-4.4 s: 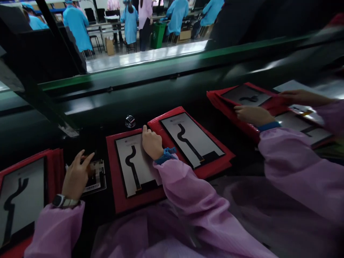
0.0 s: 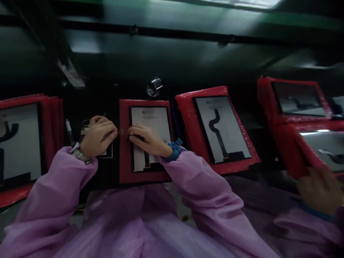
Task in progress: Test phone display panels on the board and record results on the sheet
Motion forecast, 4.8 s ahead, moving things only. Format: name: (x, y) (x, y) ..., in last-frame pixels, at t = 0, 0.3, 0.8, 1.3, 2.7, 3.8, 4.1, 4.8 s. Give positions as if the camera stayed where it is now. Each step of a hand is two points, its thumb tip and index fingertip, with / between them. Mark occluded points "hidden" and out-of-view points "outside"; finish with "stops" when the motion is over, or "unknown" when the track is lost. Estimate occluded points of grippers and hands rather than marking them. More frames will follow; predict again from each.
orange ribbon cable: (116, 131) (111, 128) (111, 128) (111, 128) (112, 129) (113, 129) (112, 129) (109, 129)
left hand: (117, 130)/(115, 137) (119, 135)/(119, 140) (123, 136)/(121, 140) (121, 136)/(121, 140) (122, 137)/(122, 142) (125, 138)/(122, 142) (126, 137)/(124, 140) (104, 148)/(105, 143)

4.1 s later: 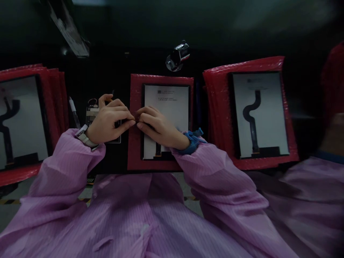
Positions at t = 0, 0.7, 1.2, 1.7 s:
left hand: (135, 121)/(132, 124) (109, 132)/(111, 126) (114, 138)/(119, 126) (143, 160)/(150, 145)
right hand: (137, 124)/(140, 129) (138, 124)/(141, 129) (160, 116)/(151, 121) (179, 150)/(186, 137)

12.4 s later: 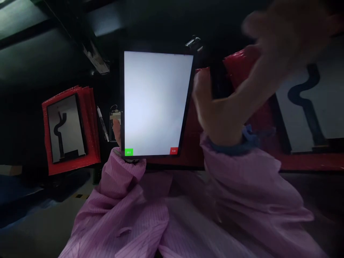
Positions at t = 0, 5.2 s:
display panel with black flex cable: (156, 104) (156, 111)
left hand: (131, 109)/(143, 108) (113, 120)/(133, 115)
right hand: (184, 84)/(214, 29) (237, 59)/(237, 51)

